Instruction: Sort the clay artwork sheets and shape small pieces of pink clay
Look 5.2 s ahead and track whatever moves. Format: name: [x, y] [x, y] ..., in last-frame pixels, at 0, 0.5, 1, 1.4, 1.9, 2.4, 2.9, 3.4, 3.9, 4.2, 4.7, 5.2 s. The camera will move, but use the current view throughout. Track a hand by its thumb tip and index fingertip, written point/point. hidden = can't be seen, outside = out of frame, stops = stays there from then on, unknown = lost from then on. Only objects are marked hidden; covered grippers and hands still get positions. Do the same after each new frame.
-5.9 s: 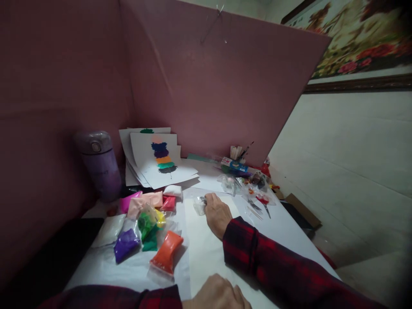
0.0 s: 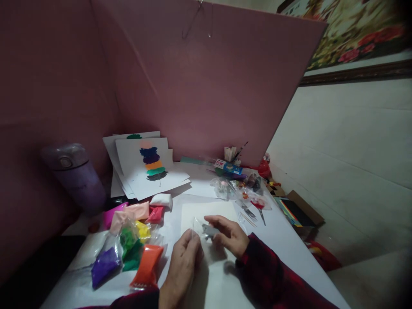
small bag of gray clay: [205, 230] [211, 235] [210, 237] [210, 240] [211, 240] [211, 239] [210, 238] [205, 235] [204, 233] [207, 240] [204, 237] [203, 236]
left hand: [201, 233]/[198, 248] [203, 231]/[198, 246] [204, 232]/[206, 243] [205, 234]/[205, 249] [205, 234]/[204, 249] [205, 235]/[205, 249] [204, 234]/[204, 248] [200, 229]/[199, 242] [199, 229]/[198, 241] [203, 233]/[203, 244] [199, 232]/[199, 245] [198, 230]/[197, 244]
right hand: [213, 234]/[204, 223] [209, 237]/[214, 232] [214, 225]/[205, 214] [211, 225]/[204, 212] [211, 223]/[206, 210] [210, 222]/[205, 213] [207, 221]/[202, 210] [214, 256]/[202, 235] outside/[205, 288] outside/[208, 278] [213, 241]/[204, 226] [207, 218]/[203, 207]

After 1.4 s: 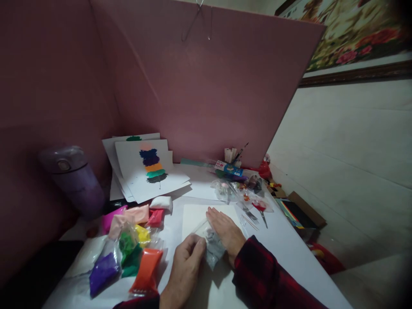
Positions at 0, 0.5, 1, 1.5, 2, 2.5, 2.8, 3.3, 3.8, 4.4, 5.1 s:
small bag of gray clay: [212, 244] [212, 244] [213, 243] [211, 242] [207, 239] [205, 237] [209, 244] [205, 241] stops
left hand: [206, 238]/[206, 254] [207, 238]/[205, 253] [206, 239]/[206, 254] [206, 238]/[205, 253] [202, 233]/[200, 247] [201, 233]/[200, 245] [204, 237]/[204, 249] [200, 237]/[201, 249] [199, 234]/[198, 249] [198, 237]/[198, 251] [209, 243]/[206, 249]
right hand: [212, 228]/[205, 215] [212, 226]/[207, 213] [211, 225]/[206, 216] [208, 224]/[203, 213] [215, 260]/[203, 238] outside/[207, 295] outside/[210, 285] [214, 245]/[205, 229] [208, 221]/[203, 209] [237, 257]/[228, 253] [208, 233]/[214, 236]

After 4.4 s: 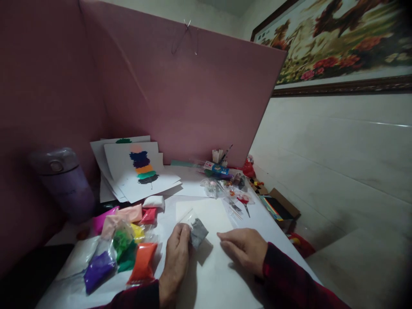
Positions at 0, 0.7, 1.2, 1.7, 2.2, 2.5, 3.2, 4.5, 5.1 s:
small bag of gray clay: [196, 230] [198, 229] [197, 235] [201, 239] [203, 245] [204, 244] [204, 244] [202, 245] [201, 247]
cream sheet with pink, green, black and purple clay: [209, 249] [209, 249] [209, 249] [209, 249] [209, 249] [209, 249] [209, 249] [209, 249] [217, 263]
left hand: [190, 226]/[191, 238] [200, 230]/[197, 237] [204, 236]/[202, 242] [200, 228]/[202, 240] [201, 234]/[199, 238] [201, 232]/[198, 237] [202, 235]/[200, 238] [196, 228]/[195, 241] [195, 228]/[195, 241]
right hand: [224, 241]/[217, 240] [199, 223]/[204, 227] [202, 227]/[206, 233] [205, 223]/[209, 231] [203, 229]/[207, 236] [206, 226]/[209, 234] [205, 227]/[208, 235] [240, 235]/[242, 242] [239, 253]/[249, 261]

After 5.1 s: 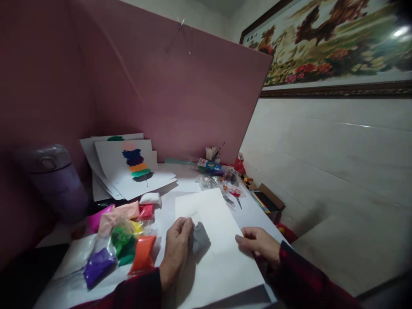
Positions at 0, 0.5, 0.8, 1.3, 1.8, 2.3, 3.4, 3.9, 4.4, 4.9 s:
cream sheet with pink, green, black and purple clay: [216, 245] [218, 206] [209, 170] [180, 169] [184, 176] [186, 178] [163, 164] [164, 163] [160, 172] [168, 171]
white sheet with peach, navy, orange and green clay: [136, 165] [136, 165] [136, 165] [136, 165] [137, 165] [131, 158] [127, 145] [126, 133] [123, 116] [111, 77]
sheet with orange, green, pink and blue clay: hidden hidden hidden hidden hidden hidden hidden hidden [127, 131] [117, 93]
left hand: [193, 220]/[193, 231] [189, 219]/[190, 232] [171, 197]/[171, 200] [161, 185]/[163, 187] [157, 181]/[157, 186] [145, 168]/[143, 171] [125, 146]/[122, 153] [119, 139]/[118, 143] [108, 120]/[108, 127] [92, 86]/[89, 93]
right hand: [234, 238]/[242, 245] [232, 206]/[228, 193] [218, 175]/[214, 165] [191, 185]/[186, 179] [193, 199]/[189, 192] [198, 198]/[194, 194] [183, 167]/[182, 162] [168, 171]/[167, 163] [160, 192]/[159, 187] [180, 180]/[181, 176]

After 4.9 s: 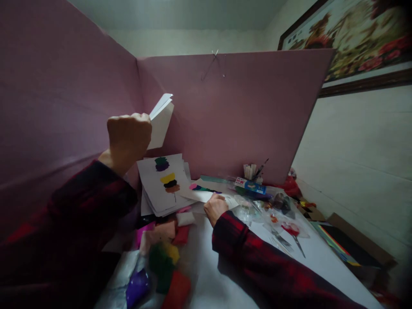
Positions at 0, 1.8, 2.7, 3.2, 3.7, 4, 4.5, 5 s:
cream sheet with pink, green, black and purple clay: [203, 192] [233, 220] stops
white sheet with peach, navy, orange and green clay: [159, 112] [142, 87] [178, 151] [187, 187] [187, 188] [187, 187] [157, 167] [170, 140]
white sheet with green, yellow, black and tan clay: [167, 179] [175, 166] [247, 177] [256, 188] [251, 193] [250, 192] [246, 176] [198, 189]
sheet with orange, green, pink and blue clay: [162, 126] [152, 103] hidden hidden hidden hidden [192, 194] [192, 194]
left hand: [145, 124]/[143, 130] [126, 104]/[130, 110] [183, 174]/[185, 170] [198, 217]/[187, 214] [198, 214]/[188, 214] [192, 207]/[190, 212] [159, 158]/[157, 163] [165, 160]/[164, 162]
right hand: [215, 203]/[216, 198] [191, 167]/[191, 174] [265, 171]/[275, 179] [274, 183]/[270, 186] [270, 188]/[267, 191] [272, 188]/[272, 194] [269, 178]/[263, 174] [199, 210]/[194, 201]

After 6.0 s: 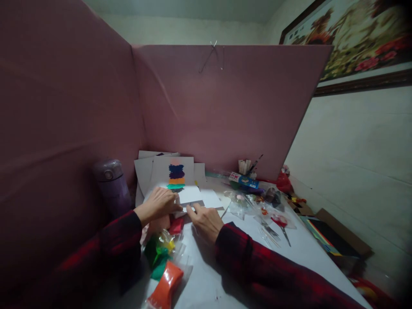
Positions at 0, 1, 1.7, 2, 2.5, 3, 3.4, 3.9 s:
cream sheet with pink, green, black and purple clay: [221, 206] [221, 206] [221, 206] [221, 206] [231, 203] [242, 212] [230, 214] [219, 206]
white sheet with green, yellow, black and tan clay: [200, 179] [199, 171] [199, 180] [203, 182] [203, 182] [203, 182] [204, 187] [200, 178]
left hand: [180, 206]/[173, 202] [182, 194]/[180, 194] [184, 205]/[179, 200] [206, 210]/[203, 213] [201, 214]/[201, 220] [204, 218]/[204, 222] [188, 208]/[191, 205] [180, 197]/[180, 200]
right hand: [194, 215]/[190, 211] [226, 218]/[226, 217] [226, 218]/[226, 220] [261, 209]/[262, 214] [255, 215]/[255, 220] [240, 213]/[237, 222] [223, 208]/[223, 213] [218, 213]/[217, 208]

